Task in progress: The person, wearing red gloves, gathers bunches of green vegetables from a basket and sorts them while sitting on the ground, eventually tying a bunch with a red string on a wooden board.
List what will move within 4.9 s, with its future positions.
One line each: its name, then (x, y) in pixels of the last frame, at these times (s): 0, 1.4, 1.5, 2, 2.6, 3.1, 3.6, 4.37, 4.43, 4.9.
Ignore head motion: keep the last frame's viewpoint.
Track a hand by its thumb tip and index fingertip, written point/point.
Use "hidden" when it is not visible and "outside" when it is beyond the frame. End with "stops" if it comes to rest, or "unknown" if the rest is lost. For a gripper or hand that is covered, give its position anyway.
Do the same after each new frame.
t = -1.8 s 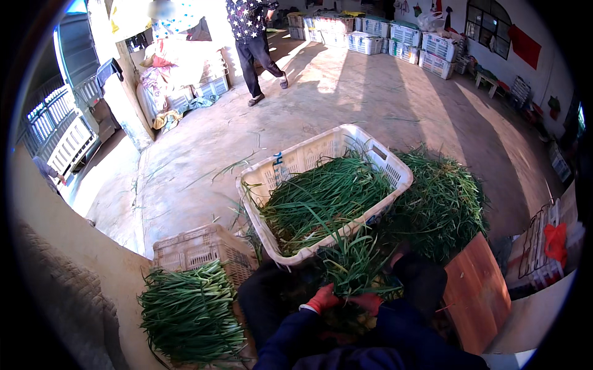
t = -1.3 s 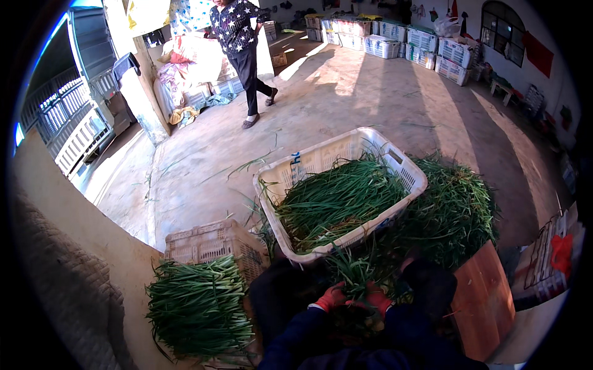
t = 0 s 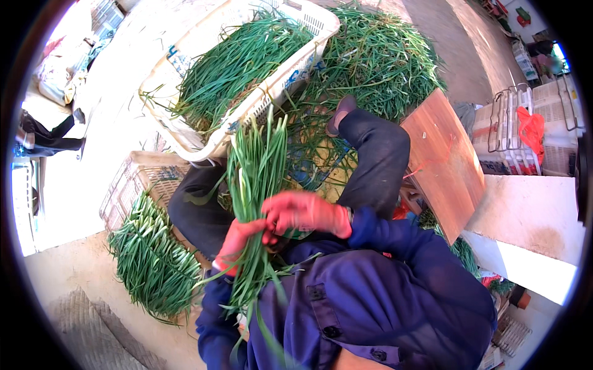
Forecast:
bunch of green onions: (255, 194) (259, 244) (261, 242) (238, 238) (253, 229) (250, 239) (252, 238) (221, 228) (223, 223) (232, 221)
left hand: (267, 221)/(271, 222) (269, 307)/(267, 290) (266, 306)/(265, 295) (232, 299)/(234, 296) (245, 284)/(245, 284) (241, 290)/(243, 286) (242, 291)/(243, 288) (226, 285)/(223, 280) (226, 280)/(222, 273) (231, 275)/(229, 274)
right hand: (285, 222)/(266, 209) (262, 219)/(263, 221) (269, 205)/(272, 208) (251, 187)/(253, 181) (283, 153)/(287, 153) (257, 194)/(254, 188) (260, 199)/(256, 193) (238, 151)/(235, 151) (246, 136)/(243, 137) (295, 110)/(301, 104)

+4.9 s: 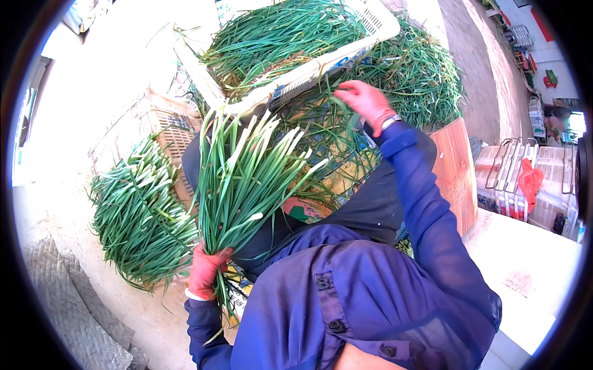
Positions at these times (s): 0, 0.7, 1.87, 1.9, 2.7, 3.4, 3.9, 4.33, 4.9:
bunch of green onions: (241, 190) (246, 194) (250, 196) (249, 195) (249, 203) (249, 206) stops
left hand: (228, 249)/(225, 247) (239, 258)/(236, 252) (242, 262)/(238, 255) (241, 262)/(238, 255) (237, 267)/(236, 266) stops
right hand: (337, 93)/(340, 90) (365, 93)/(366, 85) (379, 98)/(367, 104) (360, 103)/(352, 104) (292, 110)/(287, 96) (253, 148)/(248, 150) (268, 122)/(260, 99) (247, 134)/(250, 117) (235, 158)/(239, 154)

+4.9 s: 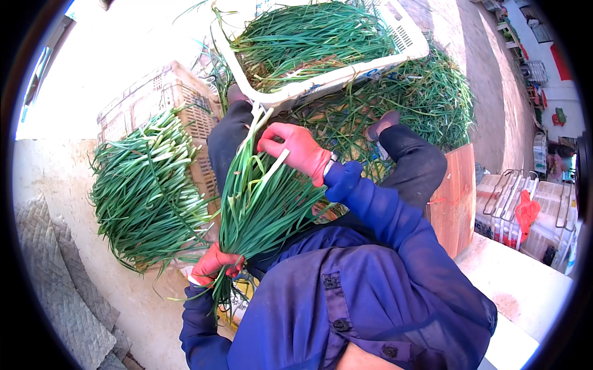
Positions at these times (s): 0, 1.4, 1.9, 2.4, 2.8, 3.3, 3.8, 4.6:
bunch of green onions: (259, 202) (255, 198) (250, 197) (259, 201) (255, 199) (263, 197) (268, 195) (284, 179)
left hand: (241, 259)/(240, 257) (231, 260)/(232, 259) (242, 261)/(243, 261) (246, 260)/(247, 257) (245, 260)/(246, 258) (252, 257)/(251, 257) (257, 251)/(254, 252) (272, 215)/(270, 214)
right hand: (260, 147)/(262, 144) (291, 133)/(288, 130) (265, 218)/(271, 211) (499, 138)/(492, 146) (298, 152)/(295, 147) (283, 265)/(281, 261) (317, 167)/(316, 138) (372, 174)/(372, 162)

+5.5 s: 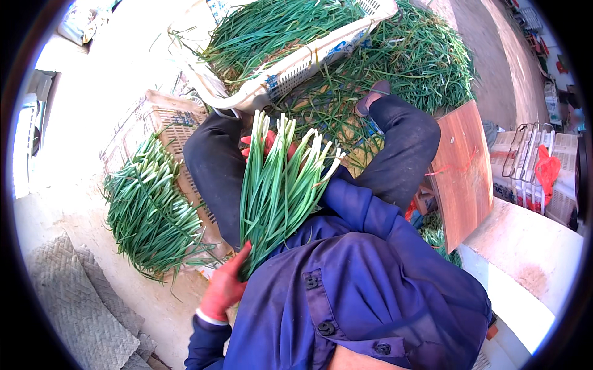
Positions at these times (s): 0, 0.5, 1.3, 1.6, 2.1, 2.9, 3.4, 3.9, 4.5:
bunch of green onions: (276, 199) (293, 194) (289, 196) (288, 196) (284, 197) (271, 196) (272, 201) (272, 196) (271, 196)
left hand: (251, 273)/(246, 243) (275, 187)/(290, 169) (276, 203)/(269, 195) (274, 203)/(268, 182) (276, 205)/(280, 190) (258, 205)/(266, 193) (249, 204)/(260, 200) (250, 206)/(260, 196) (259, 205)/(264, 192)
right hand: (270, 129)/(245, 141) (288, 117)/(267, 126) (313, 127)/(316, 133) (288, 157)/(301, 160) (311, 147)/(316, 150) (305, 152)/(312, 157) (389, 198)/(387, 206) (371, 140)/(377, 130) (293, 139)/(287, 132)

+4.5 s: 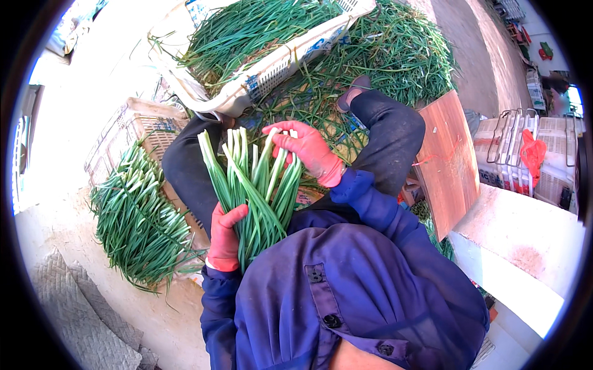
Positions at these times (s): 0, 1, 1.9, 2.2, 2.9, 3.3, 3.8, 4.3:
bunch of green onions: (257, 199) (255, 199) (253, 198) (250, 201) (254, 200) (250, 199) (247, 205) (239, 203)
left hand: (245, 208)/(250, 195) (240, 209)/(250, 194) (238, 209)/(247, 195) (235, 208)/(242, 196) (235, 211)/(241, 199) (235, 211)/(241, 197) (230, 207)/(235, 195) (222, 202)/(224, 187)
right hand: (275, 139)/(269, 133) (415, 55)/(412, 44) (285, 129)/(265, 125) (274, 135)/(266, 130) (290, 152)/(271, 174) (281, 132)/(261, 133) (270, 135)/(268, 141) (260, 145)/(254, 152)

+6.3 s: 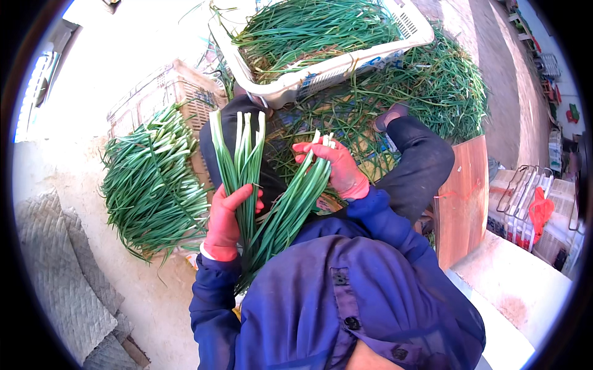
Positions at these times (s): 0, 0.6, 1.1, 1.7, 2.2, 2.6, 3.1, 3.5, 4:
bunch of green onions: (269, 208) (274, 203) (279, 204) (287, 196) (286, 201) (285, 199) (322, 168) (378, 125) (403, 110)
left hand: (251, 187)/(252, 182) (257, 185)/(259, 176) (269, 186)/(267, 177) (276, 188)/(287, 187) (268, 167)/(276, 171) (267, 160)/(274, 162) (296, 169)/(300, 163) (286, 123)/(276, 64) (307, 167)/(301, 149)
right hand: (310, 147)/(303, 146) (303, 140)/(296, 143) (307, 140)/(303, 141) (299, 142)/(292, 130) (309, 142)/(305, 135) (304, 138)/(302, 134) (385, 73)/(374, 70) (396, 75)/(392, 71) (421, 75)/(424, 72)

